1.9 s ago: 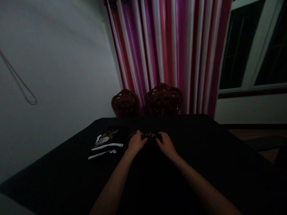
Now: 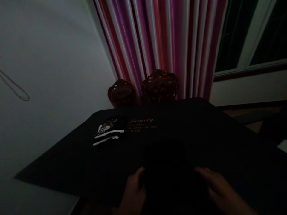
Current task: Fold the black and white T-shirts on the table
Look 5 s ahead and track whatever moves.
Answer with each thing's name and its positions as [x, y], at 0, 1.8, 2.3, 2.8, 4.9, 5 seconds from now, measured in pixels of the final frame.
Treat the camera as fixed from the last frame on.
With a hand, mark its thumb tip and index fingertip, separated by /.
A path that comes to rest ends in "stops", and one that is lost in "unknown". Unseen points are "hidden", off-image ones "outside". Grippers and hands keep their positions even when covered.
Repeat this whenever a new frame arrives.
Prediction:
black T-shirt with printed graphic: [110, 125] [106, 126] [113, 122] [145, 160] [155, 124] [156, 124]
left hand: [146, 179]/[148, 175] [119, 127]/[116, 127] [115, 125]/[117, 124] [167, 206]/[162, 189] [91, 80]/[90, 80] [123, 92]/[120, 91]

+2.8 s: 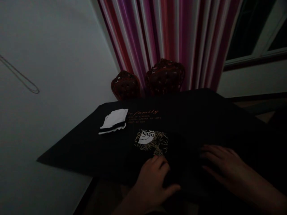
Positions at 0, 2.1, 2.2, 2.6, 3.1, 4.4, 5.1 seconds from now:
black T-shirt with printed graphic: [152, 146] [159, 111] [161, 109] [161, 119] [167, 122] [173, 127] [164, 130]
left hand: [173, 184]/[169, 171] [98, 69]/[96, 69] [128, 82]/[125, 82] [134, 112]/[132, 112] [133, 114]/[133, 112] [204, 138]/[205, 138] unknown

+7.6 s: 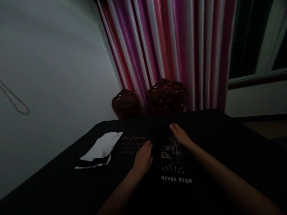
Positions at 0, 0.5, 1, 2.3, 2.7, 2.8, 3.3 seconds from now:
black T-shirt with printed graphic: [168, 167] [168, 168] [170, 170] [167, 197] outside outside [181, 210]
left hand: [150, 157]/[154, 146] [147, 160]/[155, 152] [148, 160]/[151, 147] unknown
right hand: [170, 127]/[169, 125] [158, 134]/[159, 131] [159, 134]/[161, 131] outside outside outside/[211, 201] outside

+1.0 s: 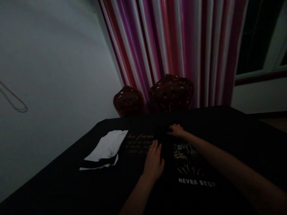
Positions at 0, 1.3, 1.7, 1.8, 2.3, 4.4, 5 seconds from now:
black T-shirt with printed graphic: [184, 170] [191, 203] outside outside outside hidden hidden
white T-shirt with round logo: [108, 145] [108, 145] [108, 145] [108, 145] [108, 145] hidden [179, 199]
right hand: [168, 131]/[170, 128] outside outside outside/[255, 212] outside unknown

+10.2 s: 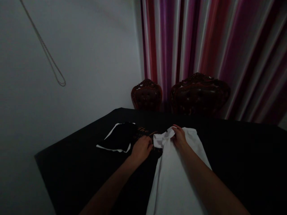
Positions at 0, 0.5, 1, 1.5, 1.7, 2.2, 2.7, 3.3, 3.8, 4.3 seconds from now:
white T-shirt with round logo: [177, 176] [175, 166] [177, 170] [183, 196] [191, 213] outside [183, 182] [192, 204] outside hidden
left hand: [152, 146]/[151, 145] [151, 129]/[149, 130] [164, 144]/[160, 137] [158, 152]/[155, 150] [155, 207]/[150, 208] [156, 197]/[147, 195] [156, 140]/[150, 140] [179, 142]/[175, 134] outside unknown
right hand: [171, 127]/[173, 126] [165, 125]/[166, 123] [180, 134]/[179, 130] [182, 140]/[183, 132] [192, 168]/[189, 151] [182, 163]/[187, 145] [168, 153]/[176, 138] [180, 153]/[188, 138] outside unknown

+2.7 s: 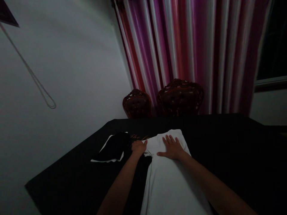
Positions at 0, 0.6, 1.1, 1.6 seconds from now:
white T-shirt with round logo: [170, 176] [174, 191] [174, 211] hidden
left hand: [146, 144]/[141, 145] [161, 141]/[159, 135] outside unknown
right hand: [158, 154]/[164, 139] [167, 152]/[173, 137] outside unknown

